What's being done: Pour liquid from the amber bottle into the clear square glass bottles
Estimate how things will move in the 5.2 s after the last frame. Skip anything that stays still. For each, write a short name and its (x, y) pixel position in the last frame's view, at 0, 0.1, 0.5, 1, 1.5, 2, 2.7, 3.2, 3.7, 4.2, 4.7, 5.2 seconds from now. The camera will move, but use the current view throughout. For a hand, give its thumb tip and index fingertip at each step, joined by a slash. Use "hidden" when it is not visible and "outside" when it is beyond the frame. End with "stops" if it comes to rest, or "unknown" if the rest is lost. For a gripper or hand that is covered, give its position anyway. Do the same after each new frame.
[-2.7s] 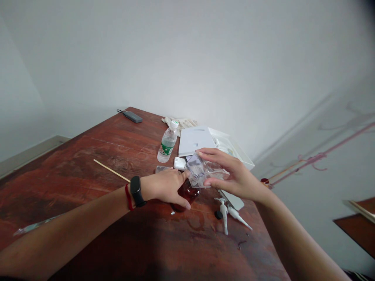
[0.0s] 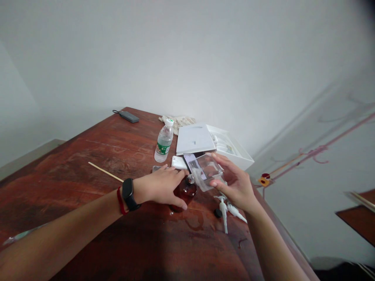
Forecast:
amber round bottle: (184, 193) (184, 193) (186, 192) (188, 191) (195, 189) stops
clear square glass bottle: (207, 172) (207, 172) (212, 175) (215, 184) (222, 192) (219, 197) (224, 196) stops
clear square glass bottle: (158, 169) (158, 169) (158, 169) (158, 169) (158, 169) (158, 169) (158, 169) (158, 169) (160, 171) (163, 175) (165, 189) (172, 212)
right hand: (209, 183)/(214, 158) (210, 183)/(214, 159) (211, 184)/(215, 163) (210, 197)/(213, 173) (201, 204)/(203, 175) (197, 206)/(196, 180) (202, 207)/(199, 176) (200, 205)/(199, 176) (200, 207)/(197, 177) (198, 209)/(199, 176) (202, 214)/(209, 192) (191, 255)/(191, 213)

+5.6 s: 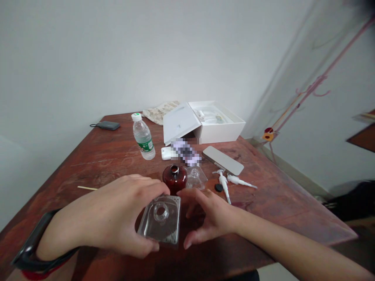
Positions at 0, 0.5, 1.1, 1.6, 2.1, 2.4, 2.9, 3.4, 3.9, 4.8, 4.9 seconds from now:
amber round bottle: (175, 179) (175, 179) (175, 179) (175, 179) (175, 179) (175, 179) (175, 179) (175, 179) (174, 180) (165, 179) (166, 179)
clear square glass bottle: (161, 220) (173, 220) (184, 209) (190, 207) (190, 198) (192, 197) (195, 193) (203, 183) (207, 170) (198, 174) (198, 174)
left hand: (151, 241)/(160, 215) (166, 246)/(180, 206) (183, 240)/(186, 187) (189, 246)/(184, 194) (191, 226)/(184, 189) (196, 228)/(184, 191) (202, 225)/(189, 184) (181, 179)/(175, 150) (182, 196)/(180, 164) (169, 190)/(178, 169) (169, 191)/(178, 167)
right hand: (187, 262)/(175, 199) outside/(173, 193) (192, 257)/(191, 189) (200, 253)/(197, 185) (198, 234)/(195, 172) (203, 237)/(195, 168) (204, 224)/(195, 167) (211, 199)/(200, 158) (212, 181)/(205, 147) (203, 185)/(198, 152) (203, 186)/(197, 152)

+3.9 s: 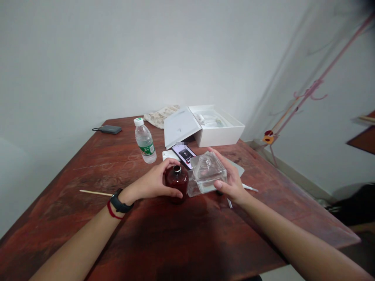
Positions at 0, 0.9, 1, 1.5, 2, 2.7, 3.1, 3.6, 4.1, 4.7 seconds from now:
amber round bottle: (176, 183) (168, 181) (168, 181) (170, 185) (166, 184) (158, 184) (160, 186) (162, 186) stops
clear square glass bottle: (209, 172) (200, 176) (200, 176) (199, 183) (197, 181) (196, 176) stops
left hand: (184, 199)/(182, 167) (171, 193)/(180, 171) (171, 194)/(180, 170) (173, 198)/(177, 173) (174, 197)/(177, 174) (172, 195)/(174, 173) (174, 197)/(176, 174) stops
right hand: (213, 183)/(206, 150) (204, 187)/(199, 155) (204, 189)/(198, 155) (202, 198)/(194, 159) (199, 194)/(190, 157) (198, 187)/(185, 154) stops

